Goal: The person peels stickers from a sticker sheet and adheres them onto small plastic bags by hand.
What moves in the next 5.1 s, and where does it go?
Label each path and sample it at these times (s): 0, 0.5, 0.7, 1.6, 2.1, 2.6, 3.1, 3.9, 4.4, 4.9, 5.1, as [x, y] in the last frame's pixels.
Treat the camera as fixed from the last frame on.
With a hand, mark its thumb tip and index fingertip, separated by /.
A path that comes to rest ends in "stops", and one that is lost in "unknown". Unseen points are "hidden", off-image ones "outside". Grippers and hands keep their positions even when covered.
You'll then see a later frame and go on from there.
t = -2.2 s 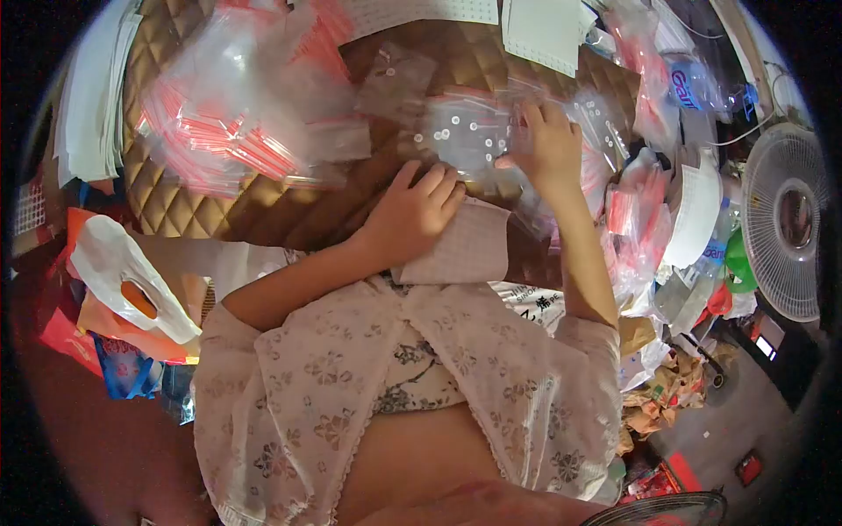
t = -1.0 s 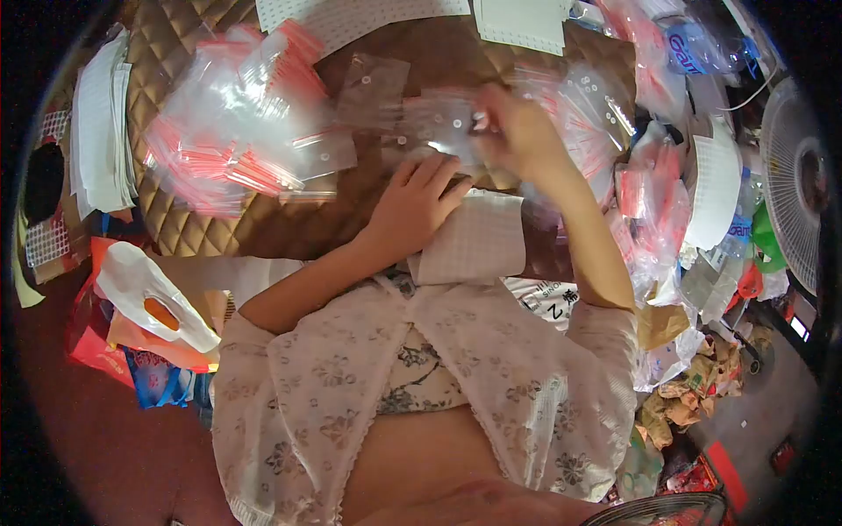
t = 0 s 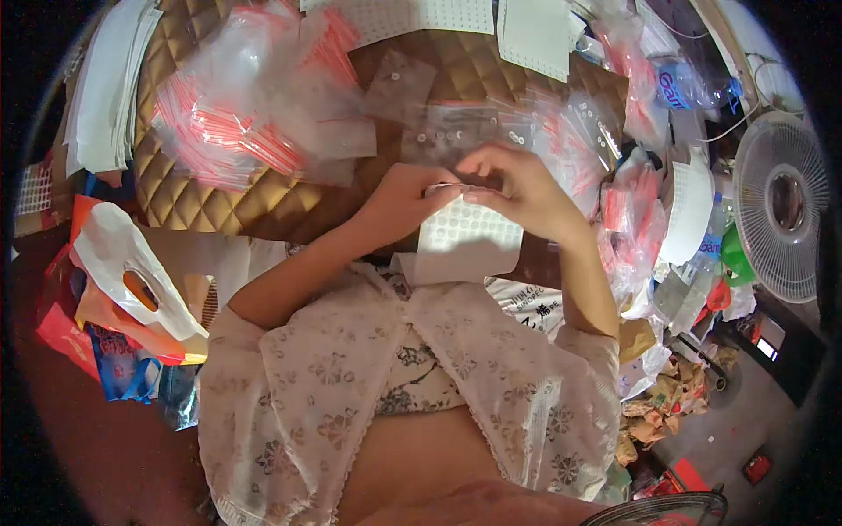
white sticker sheet, nearly empty: [467, 238] [466, 235] [458, 226] [464, 244] [459, 246] [454, 248] [444, 244] [409, 224] [421, 217] [412, 218] [407, 226]
left hand: [454, 195]/[452, 189] [449, 185]/[455, 198] [441, 175]/[449, 187] [442, 215]/[454, 194] [436, 219]/[448, 195] [431, 216]/[441, 196] [420, 218]/[434, 201] [383, 167]/[381, 200] [372, 213]/[372, 189] [368, 207]/[368, 182] [367, 205]/[367, 179]
right hand: [469, 194]/[471, 170] [474, 200]/[467, 182] [475, 204]/[461, 177] [468, 149]/[461, 136] [456, 145]/[451, 124] [451, 122]/[454, 105] [427, 149]/[436, 132] [400, 178]/[391, 167] [403, 88]/[402, 75] [352, 147]/[350, 141] [336, 134]/[337, 126]

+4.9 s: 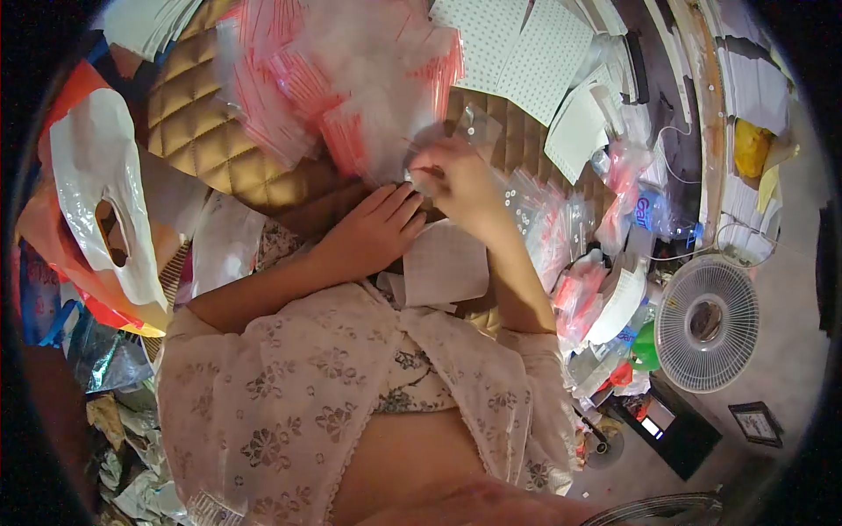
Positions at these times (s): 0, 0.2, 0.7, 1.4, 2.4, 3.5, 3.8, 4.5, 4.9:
white sticker sheet, nearly empty: [445, 264] [439, 270] [448, 282] [480, 288] [493, 210] [517, 200] [497, 255] hidden outside
small clear zip bag: [397, 168] [397, 168] [422, 165] [479, 207] stops
left hand: [406, 239]/[414, 216] [408, 237]/[417, 214] [405, 259]/[409, 251] [467, 252]/[466, 247] [474, 94]/[514, 97] [494, 160]/[476, 166] [371, 225]/[440, 229] unknown
right hand: [417, 179]/[420, 174] [406, 158]/[412, 152] [435, 166]/[444, 146] [526, 221]/[524, 212] [443, 300]/[524, 240] [574, 264]/[591, 243] [585, 261]/[578, 272] [607, 255]/[596, 270] [615, 300]/[618, 283]

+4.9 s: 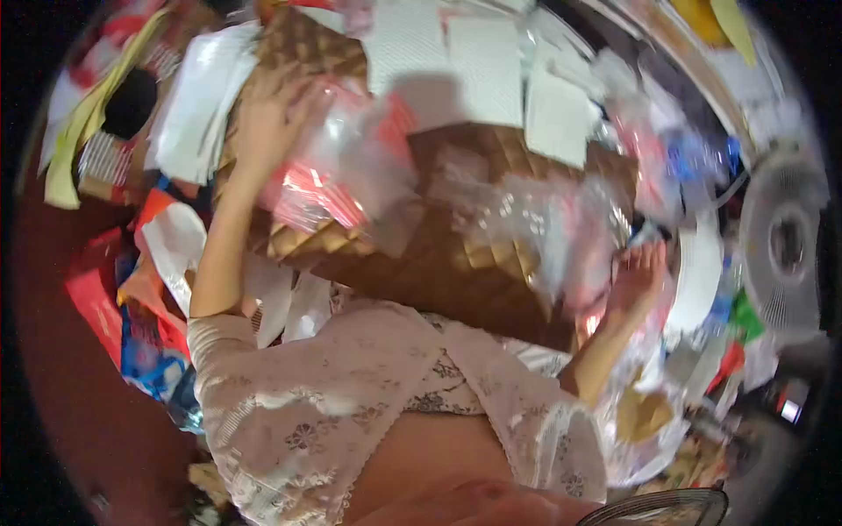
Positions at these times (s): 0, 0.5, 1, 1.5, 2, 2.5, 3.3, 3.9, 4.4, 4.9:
pile of stickered zip bags: [571, 237] [571, 237] [582, 245] [571, 241] [565, 243] [563, 251] [557, 241] [546, 233] [515, 222] [475, 241]
small clear zip bag: [460, 171] [460, 171] [460, 171] [484, 201] [467, 203] [580, 209] hidden hidden hidden hidden
small clear zip bag: [471, 220] [471, 220] [471, 220] [471, 220] [471, 220] [471, 220] [489, 226] [487, 214] [443, 234] [515, 217]
left hand: [307, 99]/[303, 70] [451, 163]/[454, 144] [471, 181]/[477, 153] [495, 209]/[498, 181] [482, 204]/[481, 170] [578, 213]/[588, 177] [478, 228]/[487, 193] [472, 206]/[482, 174] [440, 217]/[461, 208] [500, 220]/[514, 215]
right hand: [657, 260]/[657, 240] [612, 285]/[631, 271] [617, 251]/[636, 234] [587, 218]/[599, 200] [592, 240]/[605, 223] [604, 232]/[602, 220] [582, 254]/[579, 234] [551, 237]/[573, 218] [508, 227]/[529, 199] [498, 238]/[510, 205]

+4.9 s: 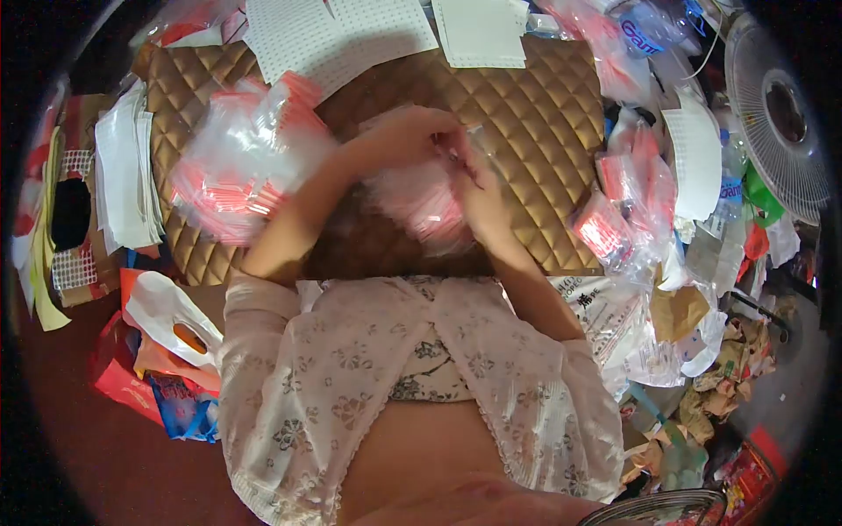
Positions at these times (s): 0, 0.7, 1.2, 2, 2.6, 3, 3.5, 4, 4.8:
white sheet of numbered stickers: [483, 33] [483, 33] [483, 33] [504, 12] [499, 145] [483, 152] [503, 207] [500, 222] [477, 242]
pile of stickered zip bags: [424, 187] [391, 180] [410, 177] [429, 164] stops
left hand: [442, 155]/[456, 144] [407, 191]/[413, 152] [447, 229]/[454, 187] [445, 166]/[437, 111] [484, 139]/[496, 111] [476, 132]/[482, 97] [482, 165]/[471, 164] [507, 180]/[507, 176] [477, 195]/[473, 196]
right hand: [446, 175]/[449, 135] [407, 193]/[434, 144] [449, 58]/[474, 25] [547, 46]/[540, 49] [528, 157]/[576, 81] [509, 156]/[515, 121] [541, 184]/[540, 176] [540, 193]/[540, 189] [520, 210]/[516, 197]

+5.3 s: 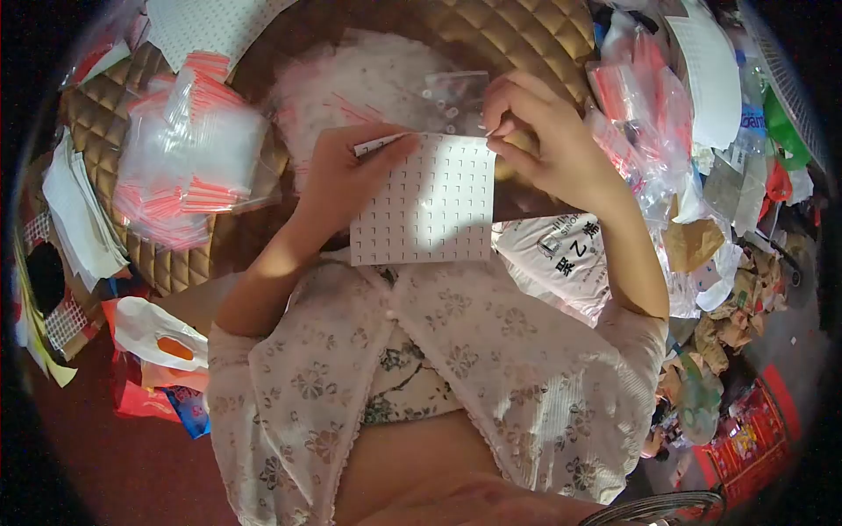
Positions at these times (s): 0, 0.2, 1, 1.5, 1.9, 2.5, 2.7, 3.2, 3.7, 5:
white sheet of numbered stickers: [425, 200] [419, 211] [459, 228] [459, 220] [458, 218] [452, 206] [457, 210] [448, 210] [417, 194] [421, 161]
small clear zip bag: [455, 99] [455, 99] [490, 92] [481, 80] [515, 35] stops
left hand: [411, 143]/[411, 138] [405, 154]/[407, 143] [446, 185]/[457, 156] [440, 184]/[445, 152] [439, 175]/[461, 141] [421, 165]/[442, 129] [434, 166]/[445, 135] [410, 184]/[425, 158] [399, 139]/[399, 151] [401, 109]/[397, 113]
right hand: [497, 145]/[495, 124] [490, 154]/[482, 136] [514, 78]/[514, 54] [477, 91]/[481, 62] [445, 90]/[449, 76] [491, 70]/[510, 42] [456, 99]/[461, 91] [466, 90]/[476, 77] [437, 146]/[427, 127] [464, 114]/[463, 87]

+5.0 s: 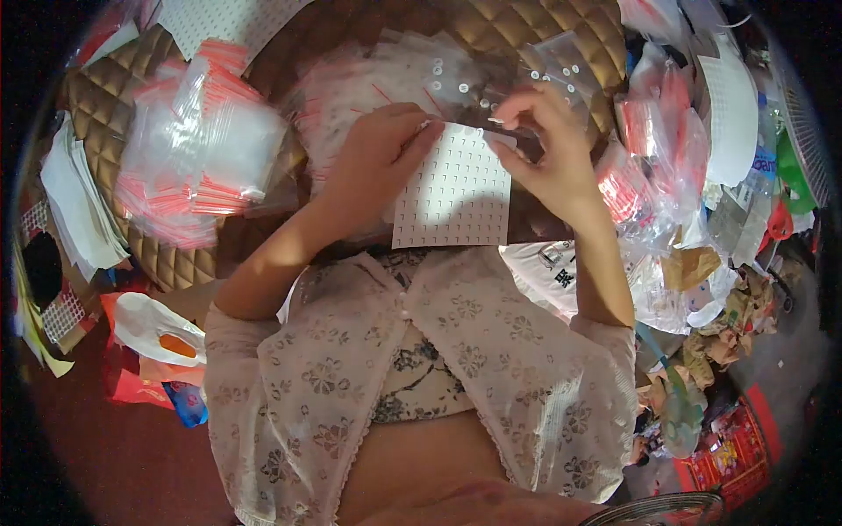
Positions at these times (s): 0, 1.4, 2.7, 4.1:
white sheet of numbered stickers: [451, 188] [472, 228] [470, 231] [455, 237]
left hand: [436, 133]/[429, 134] [441, 191]/[452, 158] [446, 181]/[466, 153] [425, 195]/[443, 170]
right hand: [498, 143]/[502, 118] [456, 106]/[448, 75] [458, 88]/[463, 89] [494, 83]/[508, 55]

